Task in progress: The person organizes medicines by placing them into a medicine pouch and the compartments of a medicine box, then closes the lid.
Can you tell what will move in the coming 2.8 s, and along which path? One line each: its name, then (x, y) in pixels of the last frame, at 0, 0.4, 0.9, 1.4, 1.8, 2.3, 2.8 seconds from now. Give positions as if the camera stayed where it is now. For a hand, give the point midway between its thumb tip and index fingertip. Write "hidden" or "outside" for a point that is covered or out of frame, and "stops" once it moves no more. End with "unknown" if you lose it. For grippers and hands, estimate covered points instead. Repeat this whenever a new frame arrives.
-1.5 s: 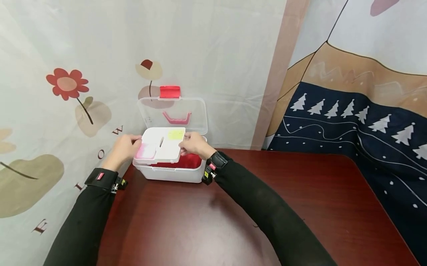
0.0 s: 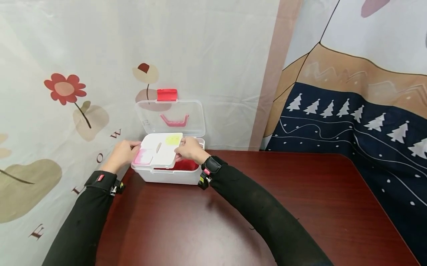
white compartment tray: (158, 150) (158, 152) (158, 154) (158, 153) (160, 154) (185, 159) hidden
white medicine box with clear lid: (169, 166) (169, 166) (169, 166) (169, 166) (172, 164) (197, 169) hidden
left hand: (139, 145) (140, 146) (140, 146) (142, 136) (144, 135) (167, 141) unknown
right hand: (175, 147) (175, 154) (185, 142) (205, 134) (206, 133) (232, 138) unknown

